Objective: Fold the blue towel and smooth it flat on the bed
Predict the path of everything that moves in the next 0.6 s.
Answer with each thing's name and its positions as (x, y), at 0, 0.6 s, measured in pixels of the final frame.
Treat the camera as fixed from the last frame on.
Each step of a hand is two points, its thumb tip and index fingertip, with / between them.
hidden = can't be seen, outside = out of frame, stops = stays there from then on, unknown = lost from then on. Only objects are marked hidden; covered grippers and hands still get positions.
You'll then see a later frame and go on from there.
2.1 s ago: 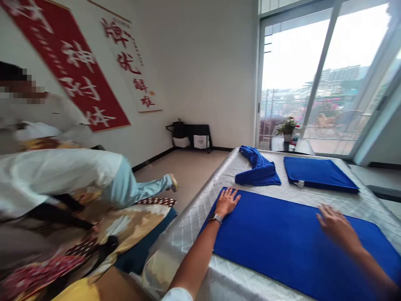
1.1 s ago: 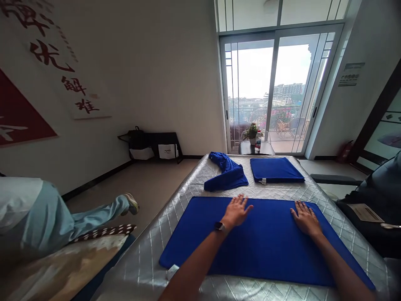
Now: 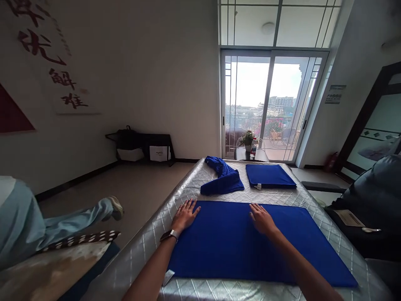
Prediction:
right hand: (252, 214)/(250, 204) (297, 218)/(298, 211)

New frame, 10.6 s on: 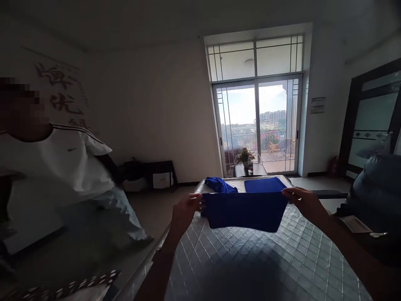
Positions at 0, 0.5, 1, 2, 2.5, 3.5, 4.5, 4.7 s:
blue towel: (243, 211) (247, 240) (247, 249) stops
left hand: (204, 195)/(202, 197) (215, 263)/(211, 270) (202, 278)/(207, 280) (244, 266)/(239, 248) (224, 267)/(210, 253) (230, 244)/(221, 234) (223, 244)/(214, 236) (231, 239)/(223, 230)
right hand: (285, 195)/(281, 195) (287, 266)/(284, 273) unknown

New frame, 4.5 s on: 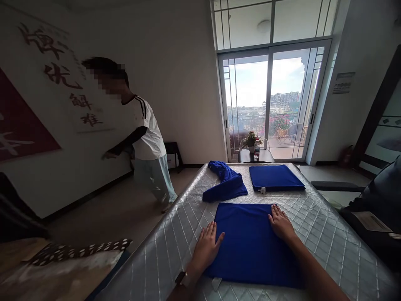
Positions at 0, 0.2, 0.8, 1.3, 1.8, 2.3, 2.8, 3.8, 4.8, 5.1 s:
left hand: (224, 234)/(215, 223) (233, 230)/(224, 219) (261, 215)/(254, 206) (226, 211)/(219, 205) (226, 210)/(218, 204) (277, 227)/(275, 215) (234, 209)/(227, 203) (229, 211)/(221, 204) (246, 213)/(240, 205) (233, 212)/(226, 204)

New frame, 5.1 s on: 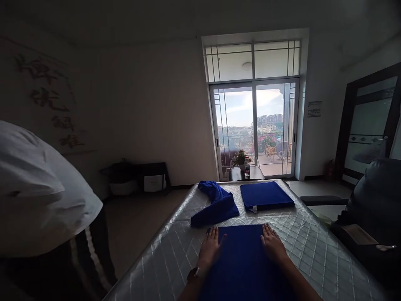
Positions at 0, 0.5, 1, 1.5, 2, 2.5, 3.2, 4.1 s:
left hand: (224, 236)/(217, 228) (226, 236)/(217, 228) (250, 239)/(243, 229) (244, 242)/(237, 232) (219, 244)/(212, 235) (219, 244)/(212, 235) (267, 268)/(262, 249) (216, 276)/(205, 259)
right hand: (262, 237)/(263, 227) (262, 242)/(264, 230) (263, 243)/(264, 231) (262, 241)/(264, 230) (263, 243)/(264, 232) (267, 254)/(267, 239) (268, 265)/(269, 248) (273, 288)/(272, 266)

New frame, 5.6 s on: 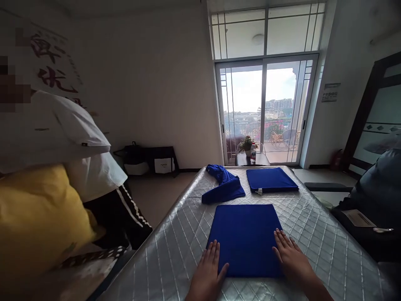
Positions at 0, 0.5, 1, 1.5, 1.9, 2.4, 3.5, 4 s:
left hand: (228, 264)/(219, 245) (279, 241)/(275, 227) (228, 235)/(222, 222) (224, 236)/(218, 223) (222, 237)/(217, 224) unknown
right hand: (274, 249)/(272, 235) (274, 241)/(271, 227) (271, 237)/(272, 226) (267, 224)/(269, 214) (264, 213)/(267, 205) (264, 213)/(267, 206) (266, 214)/(268, 206) (266, 217)/(268, 208)

